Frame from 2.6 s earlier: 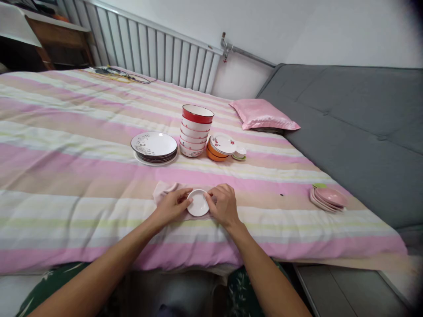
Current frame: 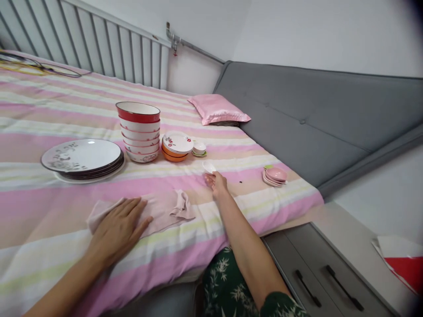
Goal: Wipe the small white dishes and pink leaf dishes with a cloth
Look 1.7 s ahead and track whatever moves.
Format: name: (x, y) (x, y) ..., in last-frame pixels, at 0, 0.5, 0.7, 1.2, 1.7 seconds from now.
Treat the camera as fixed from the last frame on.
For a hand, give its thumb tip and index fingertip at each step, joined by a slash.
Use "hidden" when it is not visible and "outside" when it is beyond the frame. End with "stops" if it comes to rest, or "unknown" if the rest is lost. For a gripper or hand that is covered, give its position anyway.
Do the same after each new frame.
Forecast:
small white dish: (209, 167) (204, 157) (203, 153) (200, 146) (200, 148)

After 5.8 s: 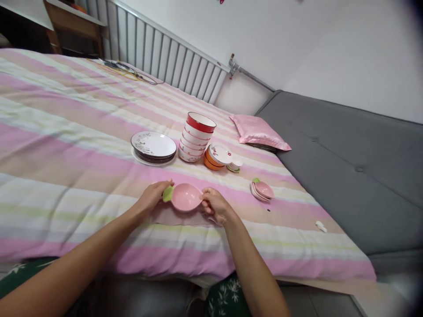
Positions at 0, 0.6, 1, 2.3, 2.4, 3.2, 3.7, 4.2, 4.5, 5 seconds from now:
pale pink cloth: (185, 216) (197, 216) (207, 206) (185, 209) (184, 209) (193, 202) (190, 196) (189, 192) (183, 198) (184, 199)
pink leaf dish: (185, 197) (186, 201) (190, 204) (187, 195) (187, 195) (185, 200) (182, 203) (183, 208) (188, 222) (191, 223)
left hand: (173, 180)/(176, 186) (176, 195)/(166, 204) (182, 196)/(174, 205) (179, 193)/(174, 204) (179, 193)/(174, 204) (179, 192)/(175, 203) (179, 193)/(174, 204) (181, 200)/(178, 206) (184, 206)/(180, 211) (187, 213)/(184, 216)
right hand: (199, 196)/(203, 195) (214, 211)/(215, 209) (216, 189)/(216, 188) (185, 208)/(184, 205) (186, 211)/(183, 205) (184, 218)/(185, 205) (176, 225)/(182, 195) (185, 211)/(184, 190) (197, 197)/(189, 194) (200, 197)/(191, 197)

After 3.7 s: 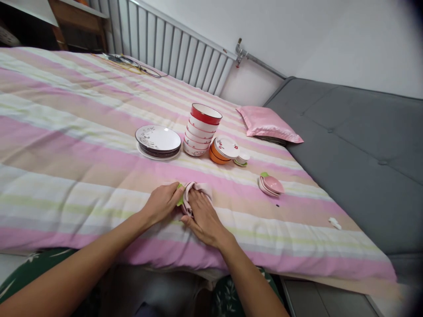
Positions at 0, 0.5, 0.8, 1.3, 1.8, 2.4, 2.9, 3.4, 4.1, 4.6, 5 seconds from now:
pale pink cloth: (195, 190) (193, 186) (188, 192) (189, 193) (185, 196) (194, 190) (190, 191) (195, 192) (194, 193) (204, 209) (210, 207)
pink leaf dish: (186, 197) (188, 203) (193, 216) (196, 218) (198, 214) (201, 210) (197, 218) (199, 211) (199, 213) (195, 195) (205, 193)
left hand: (184, 187)/(178, 198) (186, 194)/(183, 200) (189, 200)/(184, 205) (192, 208)/(189, 211) (189, 208)/(185, 212) (194, 205)/(188, 211) (192, 205)/(187, 211) (194, 207)/(188, 212) (194, 204)/(190, 209) (183, 190)/(181, 199) (194, 200)/(191, 202)
right hand: (180, 219)/(187, 189) (189, 206)/(188, 184) (202, 191)/(193, 189) (205, 191)/(196, 192) (197, 195)/(189, 198) (214, 185)/(206, 197) (200, 197)/(191, 193) (212, 188)/(204, 193) (210, 198)/(199, 190) (208, 191)/(203, 189) (222, 188)/(218, 183)

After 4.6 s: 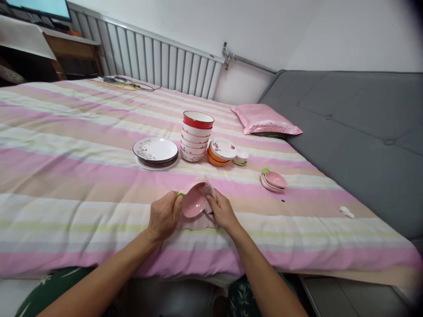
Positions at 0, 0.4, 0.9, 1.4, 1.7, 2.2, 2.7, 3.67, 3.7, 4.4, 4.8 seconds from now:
pale pink cloth: (205, 214) (210, 211) (199, 194) (200, 192) (201, 192) (186, 210) (194, 202) (185, 216) (185, 216) (197, 199) (185, 209)
pink leaf dish: (194, 202) (204, 198) (197, 209) (189, 203) (189, 202) (187, 205) (185, 208) hidden hidden (187, 204) (184, 218)
left hand: (181, 198)/(180, 207) (193, 207)/(191, 209) (186, 201)/(184, 203) (178, 196)/(183, 191) (177, 197)/(182, 190) (188, 217)/(191, 206) (189, 209)/(190, 205) (186, 215)/(191, 202) (186, 215)/(191, 202) (196, 209)/(192, 202) (184, 211)/(186, 209)
right hand: (207, 195)/(202, 194) (221, 191)/(216, 187) (215, 201)/(205, 186) (204, 199)/(200, 189) (207, 201)/(202, 188) (198, 209)/(183, 199) (207, 204)/(193, 192) (192, 210)/(182, 202) (192, 209)/(182, 202) (206, 203)/(197, 188) (192, 210)/(181, 205)

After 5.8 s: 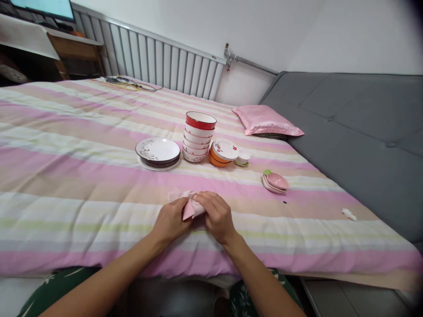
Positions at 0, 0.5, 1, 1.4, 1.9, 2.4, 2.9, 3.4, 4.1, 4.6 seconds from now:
pale pink cloth: (196, 207) (203, 202) (208, 201) (209, 199) (196, 208) (200, 206) (207, 208) (223, 194) (221, 197) (205, 204)
pink leaf dish: (188, 210) (192, 206) (195, 205) (196, 205) (186, 212) (191, 211) (193, 203) (202, 207) (206, 212) (200, 215)
left hand: (190, 212)/(191, 208) (197, 210)/(192, 208) (199, 211)/(191, 208) (199, 213)/(193, 196) (196, 218)/(198, 195) (202, 219)/(198, 195) (196, 215)/(196, 196) (195, 218)/(198, 199) (196, 223)/(203, 207) (198, 223)/(204, 206)
right hand: (206, 206)/(193, 198) (212, 205)/(199, 191) (212, 205)/(203, 194) (216, 204)/(206, 193) (201, 205)/(194, 199) (206, 199)/(203, 195) (214, 205)/(201, 198) (230, 189)/(225, 188) (222, 190)/(219, 199) (212, 208)/(202, 212)

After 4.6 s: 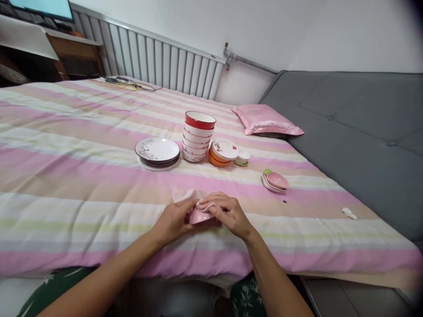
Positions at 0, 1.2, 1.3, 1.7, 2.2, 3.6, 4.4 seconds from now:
pale pink cloth: (204, 203) (213, 199) (211, 198) (202, 202) (206, 200) (204, 224) (211, 197)
pink leaf dish: (200, 215) (205, 211) (205, 212) (199, 216) (203, 213) (191, 208) (198, 207)
left hand: (197, 223)/(203, 205) (199, 224)/(200, 208) (201, 224)/(202, 209) (205, 225)/(200, 213) (205, 224)/(203, 207) (180, 197)/(184, 195) (186, 205)/(186, 203)
right hand: (211, 208)/(201, 211) (220, 196)/(211, 202) (219, 197)/(209, 201) (209, 207)/(201, 208) (215, 200)/(208, 206) (206, 200)/(200, 205) (211, 195)/(207, 188)

